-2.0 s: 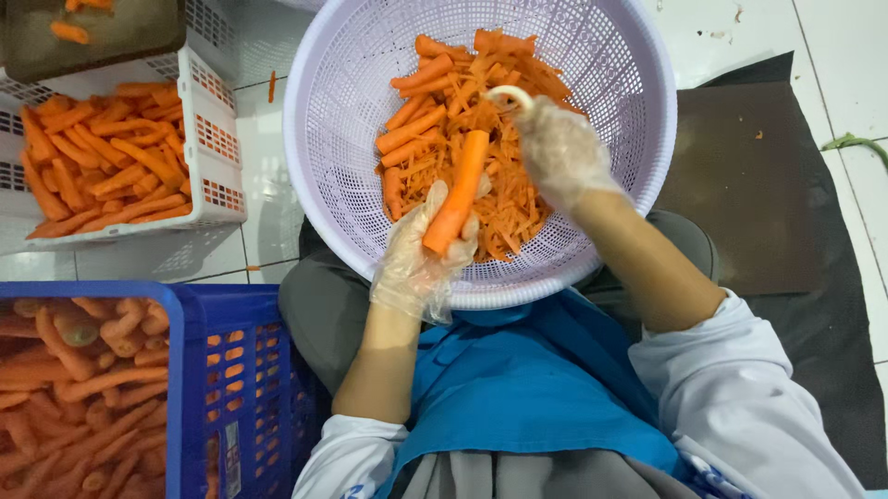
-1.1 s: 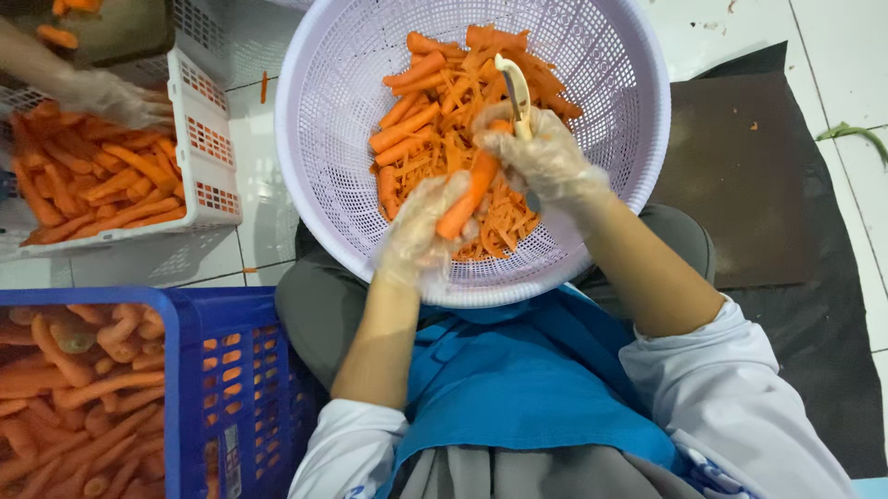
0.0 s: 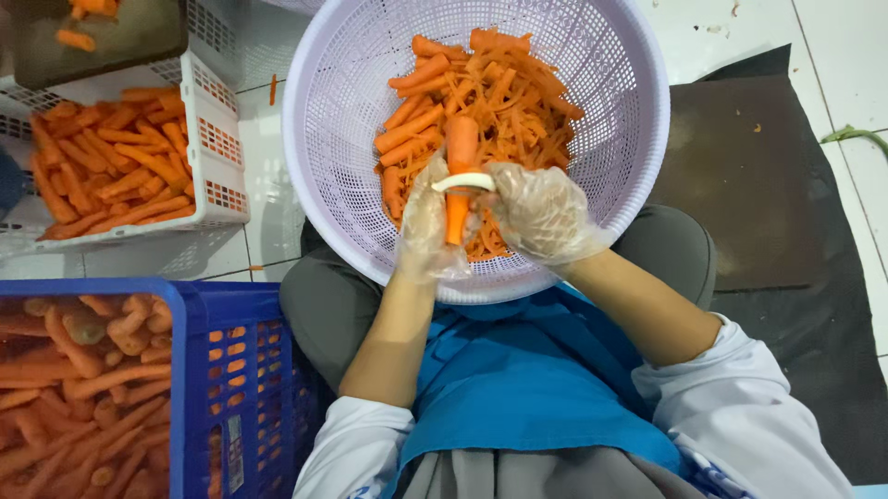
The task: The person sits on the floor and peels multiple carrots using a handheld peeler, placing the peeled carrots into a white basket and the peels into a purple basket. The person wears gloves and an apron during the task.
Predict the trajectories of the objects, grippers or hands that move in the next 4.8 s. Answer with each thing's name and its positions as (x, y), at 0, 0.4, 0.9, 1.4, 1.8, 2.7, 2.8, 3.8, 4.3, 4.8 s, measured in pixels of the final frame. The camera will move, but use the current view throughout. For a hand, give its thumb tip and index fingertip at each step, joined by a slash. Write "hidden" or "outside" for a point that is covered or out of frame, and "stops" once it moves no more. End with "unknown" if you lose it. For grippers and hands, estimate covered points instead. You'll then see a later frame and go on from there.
white handheld peeler: (468, 182) (526, 84) (539, 71) (529, 80) (499, 101) (456, 196) (472, 154) (480, 157) (463, 183) (462, 180)
thick orange carrot: (459, 177) (463, 196) (458, 196) (456, 200) (452, 204) (455, 202) (454, 211) (459, 212) (456, 201) (455, 199)
left hand: (433, 161)/(461, 166) (429, 177)/(472, 190) (431, 176)/(470, 188) (424, 185)/(471, 181) (421, 188)/(476, 181) (428, 182)/(468, 178) (434, 188)/(472, 182) (443, 192)/(480, 205) (433, 184)/(466, 184) (427, 192)/(467, 198)
right hand: (489, 187)/(495, 173) (524, 113)/(537, 125) (542, 102)/(545, 102) (530, 104)/(538, 113) (514, 127)/(528, 136) (481, 184)/(496, 182) (491, 167)/(516, 171) (498, 157)/(517, 181) (479, 185)/(491, 177) (465, 179)/(488, 158)

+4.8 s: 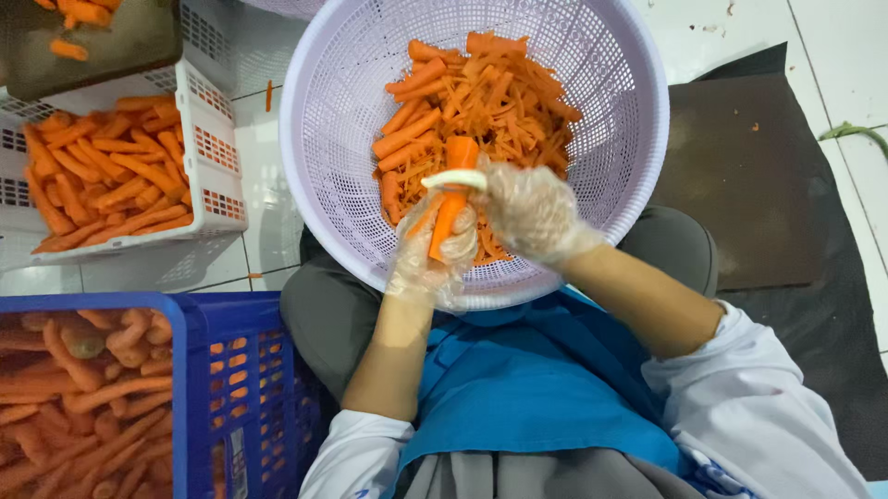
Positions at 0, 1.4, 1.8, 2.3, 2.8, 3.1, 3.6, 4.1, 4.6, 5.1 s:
white handheld peeler: (459, 179) (571, 80) (509, 120) (543, 77) (500, 104) (463, 184) (483, 127) (451, 173) (456, 173) (465, 137)
long tapered orange carrot: (407, 134) (407, 134) (427, 124) (445, 114) (467, 179) (451, 167) (445, 180) (441, 179) (444, 181) (435, 181)
left hand: (425, 191)/(464, 197) outside (429, 156)/(415, 151) (441, 132)/(438, 133) (438, 183)/(475, 188) (424, 182)/(444, 176) (420, 189)/(448, 180) (411, 188)/(445, 178) (418, 195)/(440, 181) (413, 186)/(442, 173)
right hand: (463, 178)/(485, 157) (563, 110)/(558, 130) (510, 136)/(520, 153) (543, 107)/(532, 119) (514, 123)/(534, 147) (480, 191)/(503, 189) (493, 145)/(506, 157) (462, 180)/(480, 176) (468, 186)/(493, 191) (480, 151)/(493, 161)

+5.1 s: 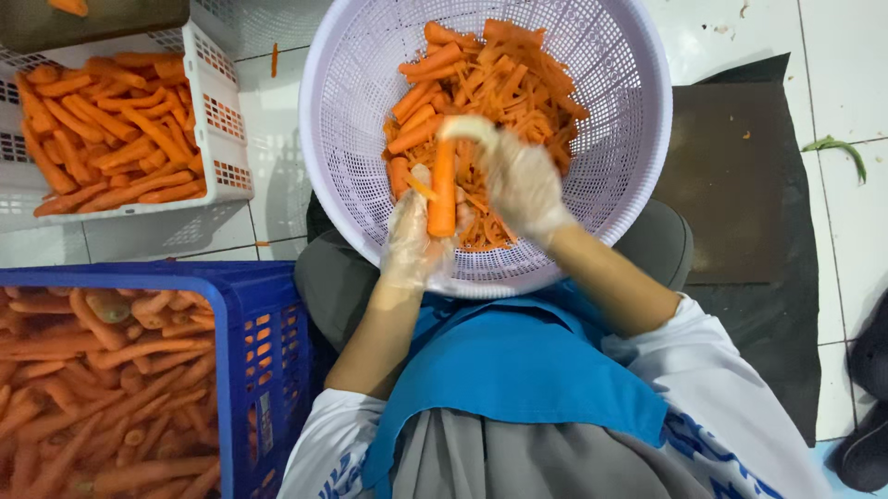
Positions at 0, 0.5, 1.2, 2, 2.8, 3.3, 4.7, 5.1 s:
white handheld peeler: (472, 129) (502, 94) (455, 156) (454, 165) (514, 143) (462, 172) (510, 90) (461, 173)
long tapered orange carrot: (443, 179) (447, 180) (440, 177) (447, 185) (445, 154) (459, 186) stops
left hand: (419, 177)/(447, 163) (421, 180)/(446, 171) (418, 174)/(443, 171) (426, 177)/(452, 178) (430, 140)/(428, 124) (435, 164)/(477, 173) (432, 179)/(478, 178) (439, 180)/(469, 186)
right hand: (486, 145)/(497, 154) (506, 121)/(513, 136) (478, 170)/(492, 178) (475, 168)/(485, 159) (473, 177)/(483, 155) (478, 179)/(489, 172) (511, 109)/(522, 130) (469, 183)/(486, 174)

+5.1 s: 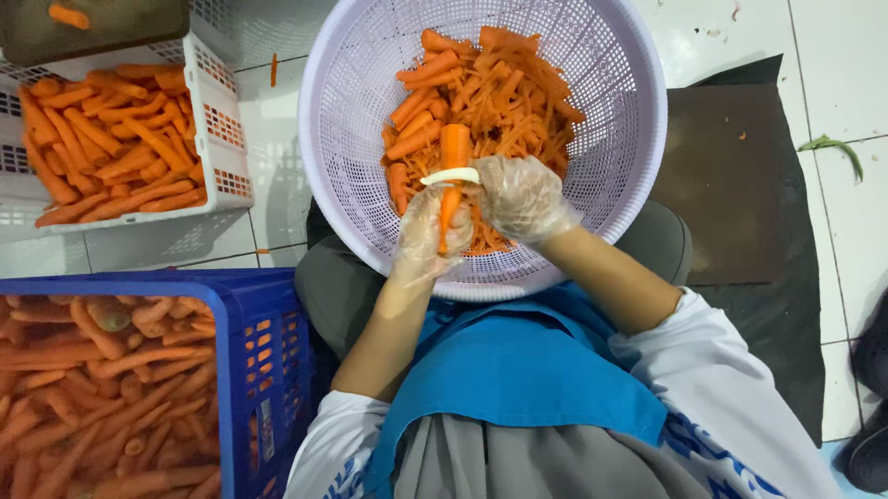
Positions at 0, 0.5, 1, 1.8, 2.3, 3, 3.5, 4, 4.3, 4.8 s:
white handheld peeler: (455, 176) (483, 120) (459, 119) (517, 86) (497, 91) (529, 79) (492, 103) (479, 113) (511, 96) (508, 98)
long tapered orange carrot: (451, 189) (444, 186) (447, 179) (458, 187) (459, 188) (455, 191) (453, 193) (450, 187) (467, 191) (462, 170)
left hand: (434, 184)/(464, 188) (421, 176)/(453, 174) (422, 171)/(466, 180) (423, 193)/(470, 186) (422, 193)/(472, 193) (430, 185)/(466, 182) (425, 189)/(468, 189) (422, 190)/(462, 192) (462, 179)/(476, 185) (483, 194)/(467, 155)
right hand: (463, 186)/(481, 176) (492, 137)/(509, 142) (474, 142)/(489, 133) (518, 96)/(526, 116) (505, 111)/(520, 127) (532, 111)/(527, 119) (497, 124)/(519, 133) (491, 140)/(511, 141) (486, 128)/(480, 128) (482, 144)/(484, 137)

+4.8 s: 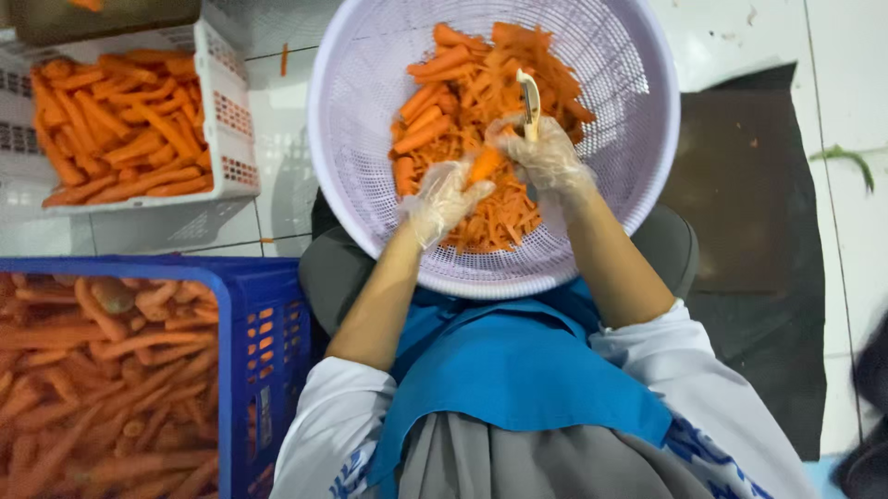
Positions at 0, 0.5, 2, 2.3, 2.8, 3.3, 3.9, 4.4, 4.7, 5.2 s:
white handheld peeler: (530, 100) (569, 93) (487, 130) (523, 106) (528, 91) (509, 102) (534, 82) (530, 84) (462, 168) (462, 166)
long tapered orange carrot: (479, 169) (112, 67) hidden hidden hidden hidden hidden hidden hidden hidden
short stout orange carrot: (422, 134) (422, 134) (456, 172) (472, 177) (471, 178) (470, 178) (465, 174) (462, 178) stops
left hand: (498, 194)/(483, 155) (290, 113)/(281, 111) (432, 167)/(460, 174) (437, 170)/(476, 178) (434, 180)/(473, 185) (442, 171)/(475, 190) (433, 170)/(470, 183) (430, 169)/(471, 175) (432, 170)/(459, 166) (432, 164)/(465, 172)
right hand: (501, 144)/(503, 138) (556, 106)/(552, 105) (500, 160)/(515, 173) (531, 133)/(528, 135) (523, 104)/(540, 133) (518, 118)/(536, 139) (528, 109)/(543, 126) (528, 102)/(539, 127) (473, 174)/(496, 176) (473, 172)/(495, 173)

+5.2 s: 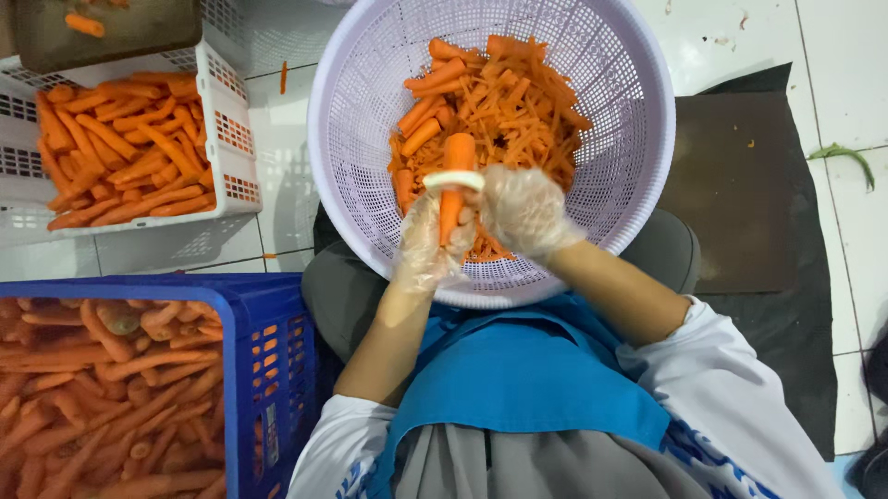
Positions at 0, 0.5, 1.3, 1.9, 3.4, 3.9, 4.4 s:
white handheld peeler: (458, 179) (461, 183) (524, 93) (481, 154) (533, 100) (542, 82) (519, 94)
left hand: (428, 179)/(462, 184) (430, 186)/(466, 188) (427, 184)/(466, 199) (425, 185)/(449, 222) (439, 180)/(478, 182) (429, 181)/(467, 178) (432, 187)/(468, 192)
right hand: (470, 185)/(492, 184) (472, 190)/(494, 191) (527, 116)/(538, 134) (491, 173)/(492, 171) (528, 122)/(546, 139) (534, 92)/(541, 120) (521, 111)/(534, 137)

